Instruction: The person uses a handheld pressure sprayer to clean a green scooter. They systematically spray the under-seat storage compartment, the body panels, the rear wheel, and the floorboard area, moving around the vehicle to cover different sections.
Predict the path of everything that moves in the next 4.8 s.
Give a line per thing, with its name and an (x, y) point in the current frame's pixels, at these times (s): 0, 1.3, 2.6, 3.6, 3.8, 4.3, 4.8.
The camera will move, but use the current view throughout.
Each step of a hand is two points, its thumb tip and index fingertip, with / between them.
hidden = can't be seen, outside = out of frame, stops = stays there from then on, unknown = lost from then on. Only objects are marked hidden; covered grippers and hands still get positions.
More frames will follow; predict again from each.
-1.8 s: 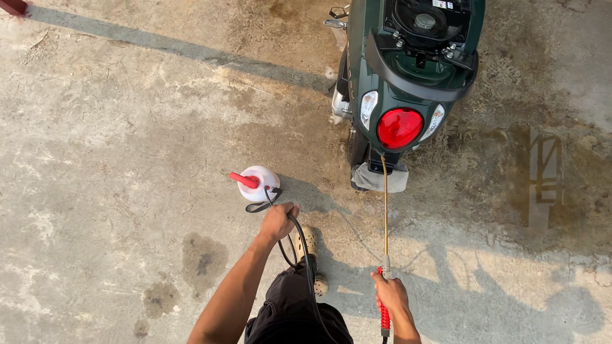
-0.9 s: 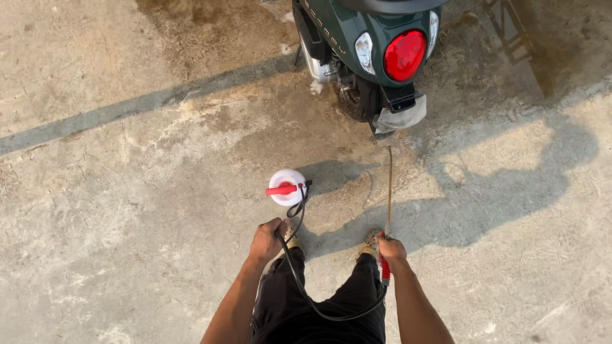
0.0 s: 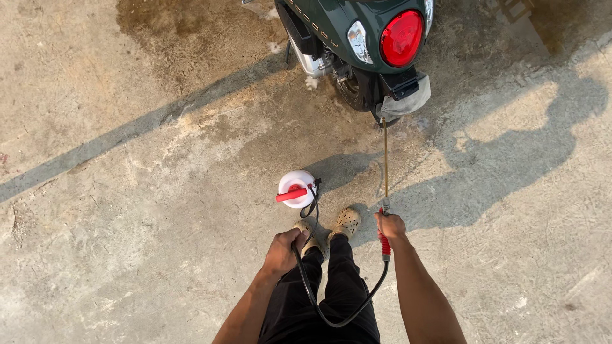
white sprayer tank with red pump handle: (297, 189) (297, 189) (275, 210) (285, 200) (293, 197) (291, 197) (285, 197)
brass spray wand with red grip: (385, 193) (356, 192) (312, 193) (319, 188) (321, 194) (327, 203) (320, 199)
black sprayer hose: (314, 304) (279, 298) (201, 277) (230, 264) (254, 269) (275, 236) (269, 239)
left hand: (305, 233)/(296, 244) (296, 226)/(292, 236) (253, 216)/(252, 224) (270, 209)/(270, 211) (281, 216)/(281, 213) (293, 213)/(289, 212) (284, 214)/(279, 215)
right hand: (375, 214)/(378, 225) (342, 211)/(344, 220) (293, 215)/(293, 230) (299, 216)/(299, 231) (307, 224)/(308, 240) (315, 231)/(317, 242) (309, 222)/(310, 234)

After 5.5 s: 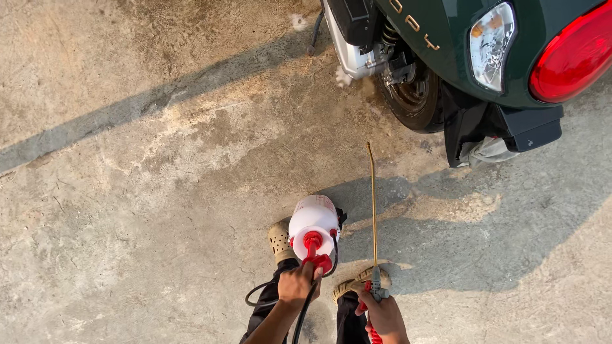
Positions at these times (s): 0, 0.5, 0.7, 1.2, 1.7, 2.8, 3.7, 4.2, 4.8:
white sprayer tank with red pump handle: (315, 227) (322, 218) (325, 219) (324, 227) (320, 231) (324, 220) (324, 219) (320, 219) (313, 221)
brass spray wand with red grip: (375, 247) (387, 242) (382, 247) (385, 242) (392, 254) (383, 252) (381, 248) (378, 253) (380, 256)
black sprayer hose: (303, 313) (303, 315) (306, 321) (295, 305) (304, 298) (310, 328) (331, 324) (319, 320) (301, 323)
left hand: (317, 264)/(309, 267) (325, 259)/(319, 259) (327, 248)/(322, 251) (307, 244)/(302, 235) (307, 246)/(306, 243) (325, 246)/(322, 258) (333, 259)/(324, 265) (329, 244)/(320, 255) (318, 255)/(318, 254)
right hand: (360, 285)/(360, 299) (372, 285)/(373, 300) (370, 284)/(373, 297) (370, 274)/(370, 287) (373, 286)/(373, 301) (373, 288)/(375, 303) (371, 285)/(373, 298) (373, 292)/(375, 308) (374, 295)/(377, 310)

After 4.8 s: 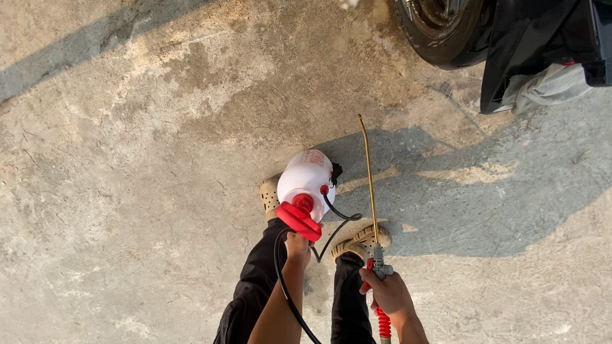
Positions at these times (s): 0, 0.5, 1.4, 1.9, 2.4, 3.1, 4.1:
white sprayer tank with red pump handle: (306, 186) (297, 202) (512, 214) (473, 157) (482, 150) (530, 170) (530, 170)
brass spray wand with red grip: (375, 229) (378, 239) (584, 171) outside outside outside outside
black sprayer hose: (285, 290) (251, 273) (455, 230) (479, 227) (514, 240) outside outside
left hand: (308, 223)/(309, 221) (293, 221)/(292, 222) (506, 221)/(503, 226) (482, 174)/(480, 171) (495, 173)/(497, 172) outside outside
right hand: (363, 270)/(365, 286) (363, 278)/(362, 300) (563, 238)/(555, 243) outside outside outside outside

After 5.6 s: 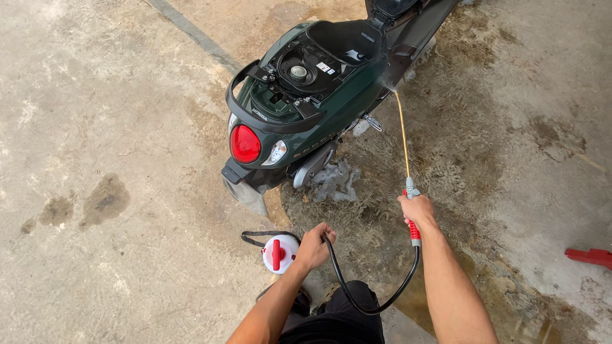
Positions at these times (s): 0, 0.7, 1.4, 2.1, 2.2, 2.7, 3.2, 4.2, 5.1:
brass spray wand with red grip: (408, 172) (430, 133) (422, 136) (368, 202) (357, 215) (339, 238) (349, 234) (362, 221) (344, 229)
black sprayer hose: (347, 294) (396, 229) (405, 216) (347, 272) (341, 287) (322, 336) outside outside outside
left hand: (333, 234)/(329, 236) (362, 194)/(358, 196) (360, 197)/(357, 197) (318, 250)/(316, 250) (311, 261)/(310, 260) (303, 275)/(303, 276) (301, 281)/(302, 283) (299, 289)/(299, 291) (304, 286)/(304, 288)
right hand: (400, 196)/(403, 206) (426, 156)/(429, 162) (421, 154)/(424, 159) (375, 225)/(386, 234) (366, 240)/(378, 249) (346, 269)/(359, 284) (350, 266)/(363, 283) (364, 260)/(376, 270) (355, 264)/(368, 270)

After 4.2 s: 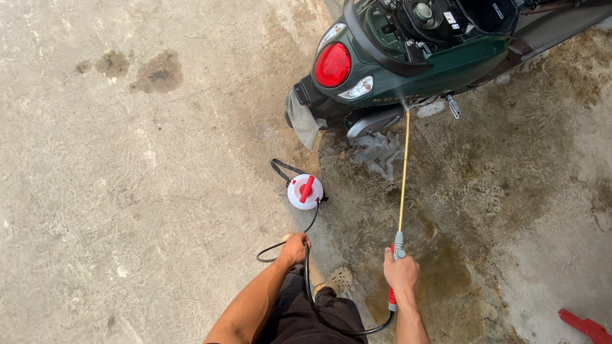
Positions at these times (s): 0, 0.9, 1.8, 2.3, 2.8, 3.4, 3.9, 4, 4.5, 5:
brass spray wand with red grip: (402, 212) (383, 212) (364, 194) (352, 194) (355, 196) (382, 188) (375, 179) (376, 176) (381, 171) (383, 169)
black sprayer hose: (312, 301) (319, 305) (322, 307) (317, 307) (316, 303) (316, 303) (323, 300) stops
right hand: (386, 249)/(391, 262) (379, 249)/(386, 260) (370, 233)/(378, 238) (358, 231)/(366, 237) (360, 232)/(368, 239) (376, 225)/(383, 232) (374, 212)/(383, 220) (375, 211)/(385, 218) (379, 206)/(389, 214) (378, 205)/(389, 215)

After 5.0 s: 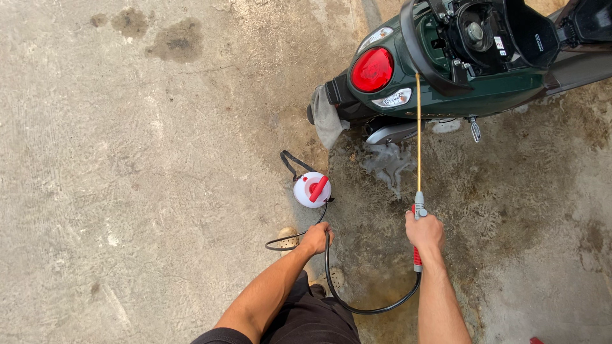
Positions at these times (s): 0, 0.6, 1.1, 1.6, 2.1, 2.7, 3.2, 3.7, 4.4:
white sprayer tank with red pump handle: (312, 190) (312, 190) (312, 190) (312, 190) (312, 190) (312, 190) (312, 190) (312, 190) (392, 136)
brass spray wand with red grip: (419, 176) (410, 175) (424, 164) (443, 204) (413, 214) (457, 210) (425, 216) (373, 187) (381, 186)
black sprayer hose: (336, 296) (334, 300) (341, 295) (336, 301) (331, 307) (345, 302) (334, 304) (290, 207) (301, 178)
left hand: (331, 233)/(329, 232) (327, 237)/(325, 237) (330, 236)/(327, 236) (333, 237)/(331, 236) (331, 241)/(329, 239) (333, 241)/(331, 239) (328, 235)/(325, 236) (302, 155)/(296, 156) (322, 161)/(323, 156)
right hand: (409, 212)/(416, 223) (402, 209)/(407, 223) (414, 197)/(418, 213) (422, 233)/(423, 252) (404, 243)/(406, 258) (436, 239)/(436, 255) (410, 244)/(411, 258) (357, 202)/(353, 210) (369, 200)/(366, 210)

